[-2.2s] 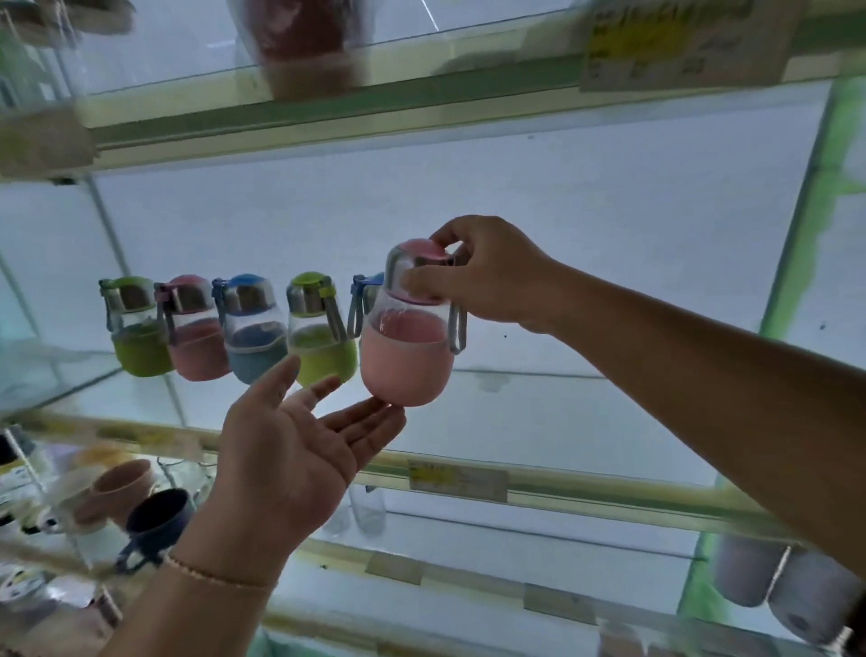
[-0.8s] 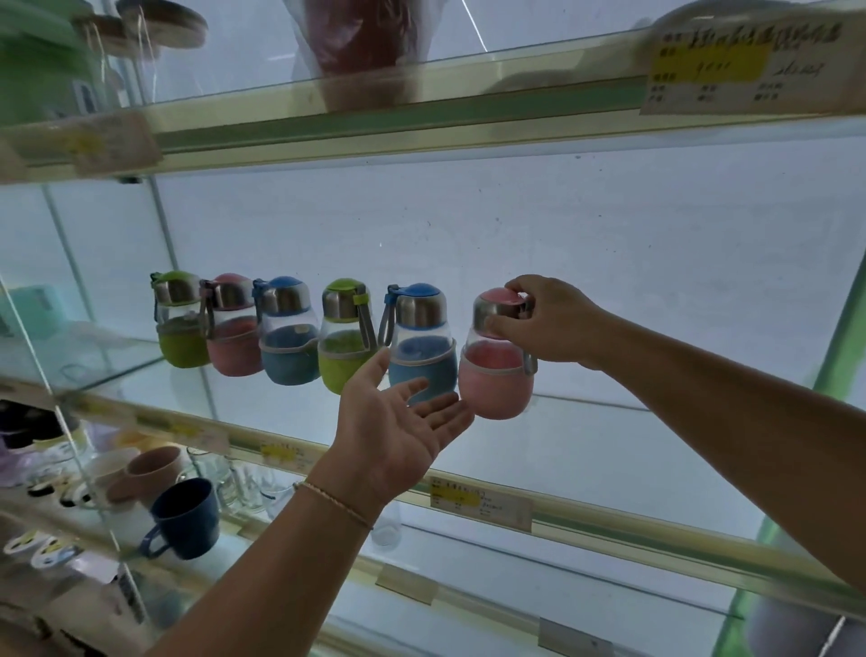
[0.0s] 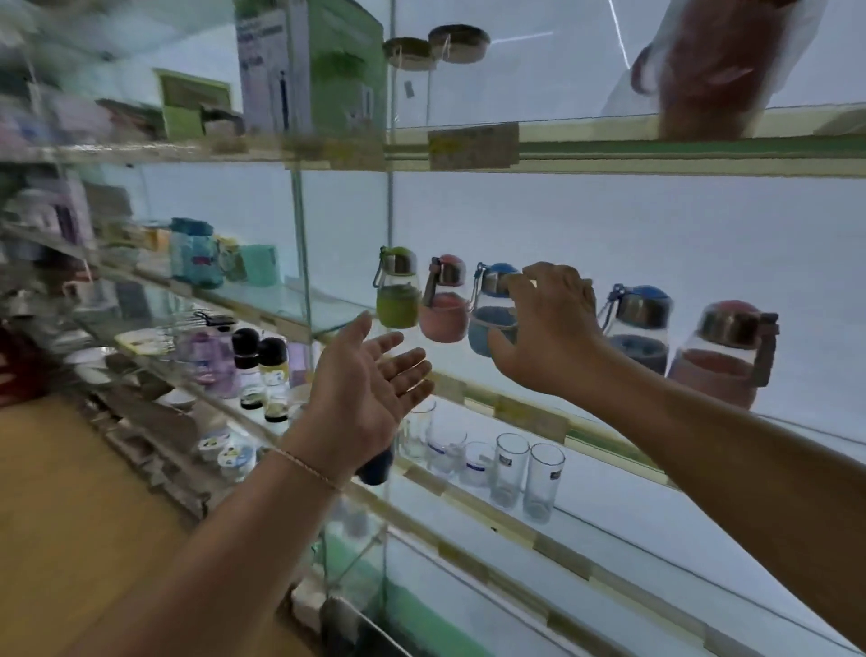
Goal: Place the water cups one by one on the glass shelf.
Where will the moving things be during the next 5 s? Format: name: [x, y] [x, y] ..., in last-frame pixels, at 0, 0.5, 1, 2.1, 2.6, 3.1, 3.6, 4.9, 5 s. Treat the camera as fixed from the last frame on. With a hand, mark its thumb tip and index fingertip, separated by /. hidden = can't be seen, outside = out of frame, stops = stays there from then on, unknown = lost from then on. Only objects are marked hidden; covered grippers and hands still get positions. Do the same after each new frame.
left hand: [372, 319]/[410, 339] [55, 384]/[112, 396] outside outside outside outside outside outside outside
right hand: [492, 331]/[505, 286] [225, 393]/[243, 341] [77, 490]/[97, 436] outside/[114, 641] outside outside outside outside outside

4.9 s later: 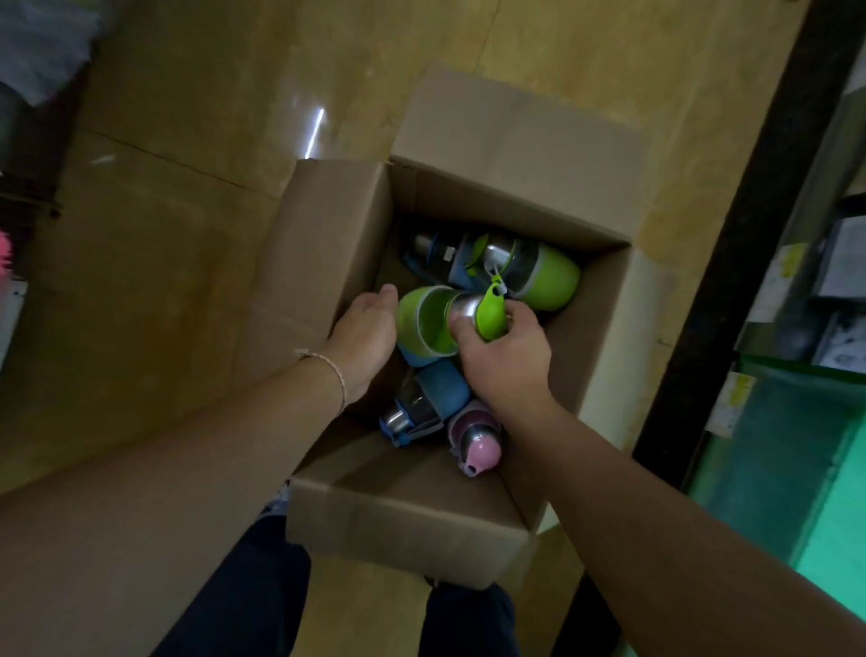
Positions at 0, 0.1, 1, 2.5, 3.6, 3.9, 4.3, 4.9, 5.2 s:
right hand: [458, 313]/[485, 315] [469, 326]/[500, 325] unknown

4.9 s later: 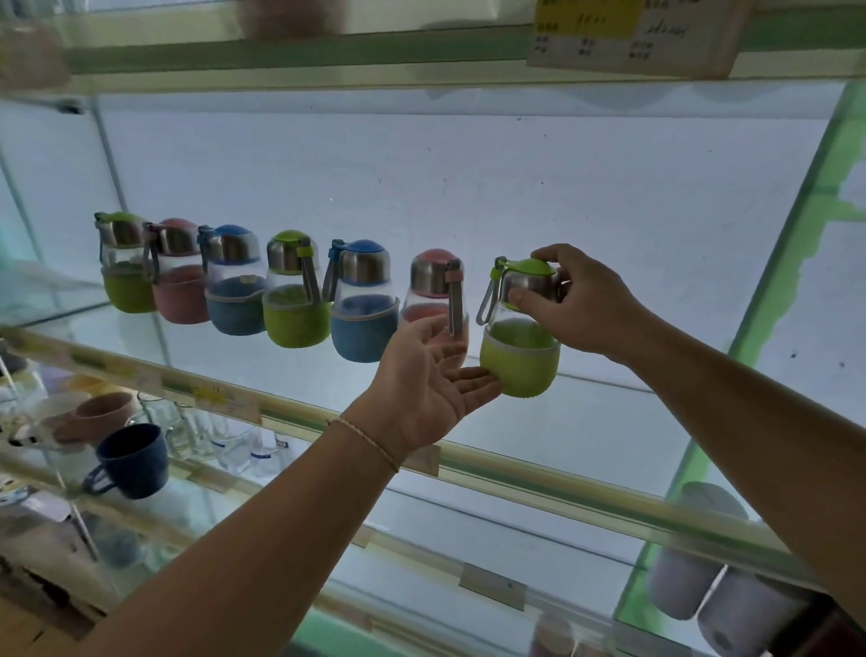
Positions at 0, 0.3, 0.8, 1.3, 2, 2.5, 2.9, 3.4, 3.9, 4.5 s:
left hand: [451, 322]/[475, 346] [412, 316]/[445, 335] [155, 311]/[206, 317] outside outside outside outside outside outside outside
right hand: [510, 292]/[531, 257] [513, 276]/[541, 224] [294, 287]/[311, 241] outside outside outside outside outside outside outside

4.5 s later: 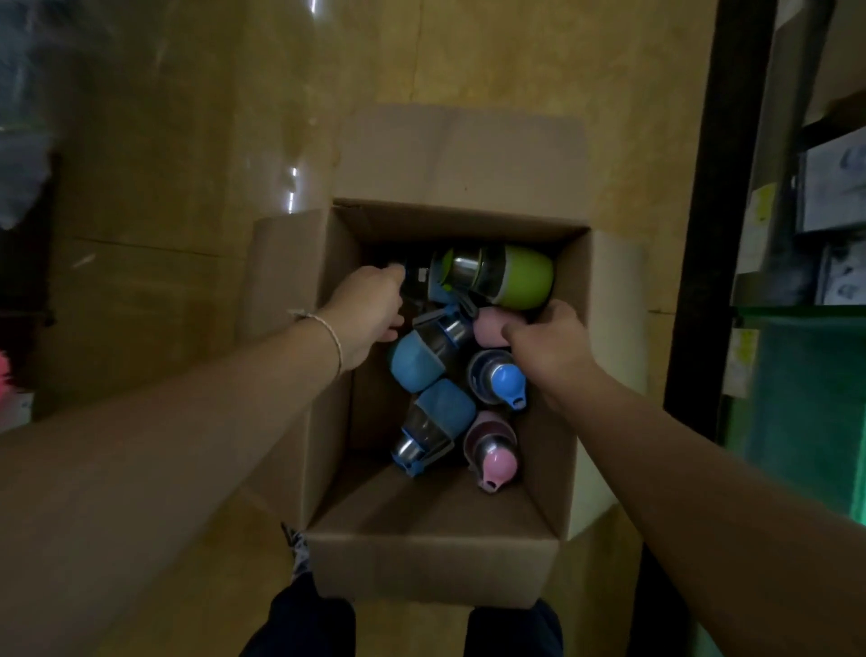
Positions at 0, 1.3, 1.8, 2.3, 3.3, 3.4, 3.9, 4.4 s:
glass water cup with green sleeve: [501, 275] [484, 270] [469, 296] [625, 282] hidden hidden hidden hidden
left hand: [398, 266]/[394, 276] [459, 242]/[439, 261] [461, 281]/[415, 267] [671, 282]/[519, 138] unknown
right hand: [507, 322]/[528, 314] [492, 318]/[507, 298] [507, 345]/[498, 306] [643, 416]/[592, 332] unknown

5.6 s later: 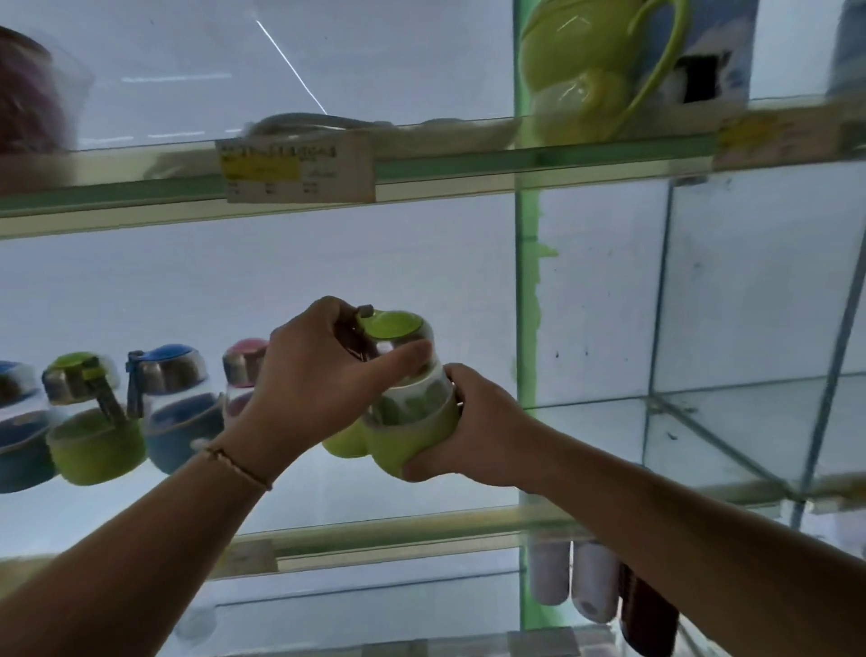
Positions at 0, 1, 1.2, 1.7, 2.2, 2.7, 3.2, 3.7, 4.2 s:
glass water cup with green sleeve: [406, 396] [433, 386] [433, 385] [428, 387] [428, 387] hidden hidden hidden hidden
left hand: [424, 342]/[376, 334] [449, 347]/[407, 351] [437, 363]/[402, 365] [336, 392]/[324, 360] outside outside unknown
right hand: [403, 475]/[417, 389] [436, 442]/[433, 405] [433, 442]/[439, 404] [389, 380]/[435, 307] [9, 510]/[54, 403] outside unknown

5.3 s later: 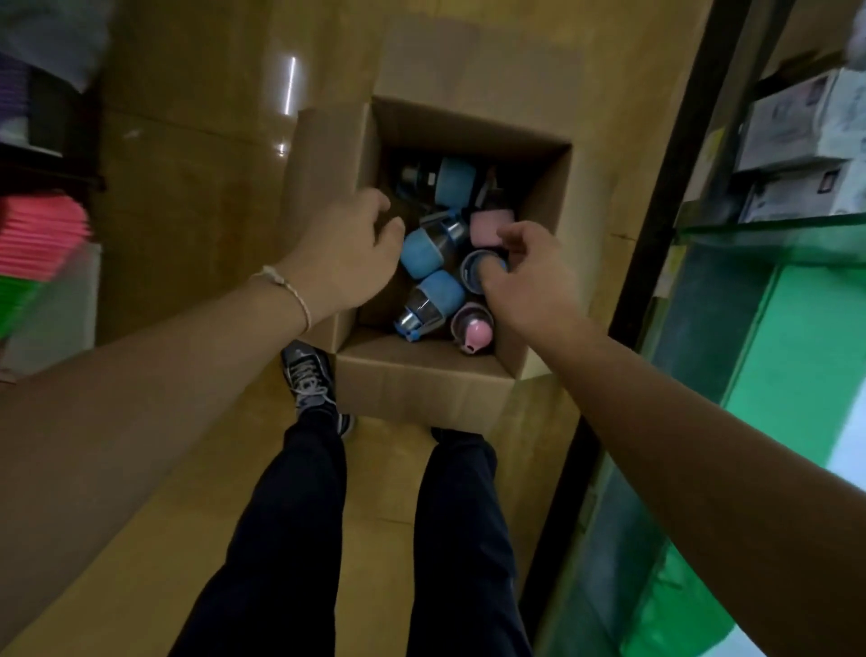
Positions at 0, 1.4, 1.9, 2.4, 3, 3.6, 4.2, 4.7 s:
glass water cup with blue sleeve: [429, 305] [417, 306] [416, 301] [431, 259] [498, 118] hidden hidden hidden
left hand: [398, 218]/[386, 201] [392, 256]/[383, 256] [380, 234]/[374, 246] [364, 210]/[361, 232] [356, 125]/[418, 183] unknown
right hand: [488, 254]/[497, 231] [420, 302]/[409, 286] [421, 303]/[413, 279] [420, 292]/[447, 249] [443, 189]/[508, 102] unknown

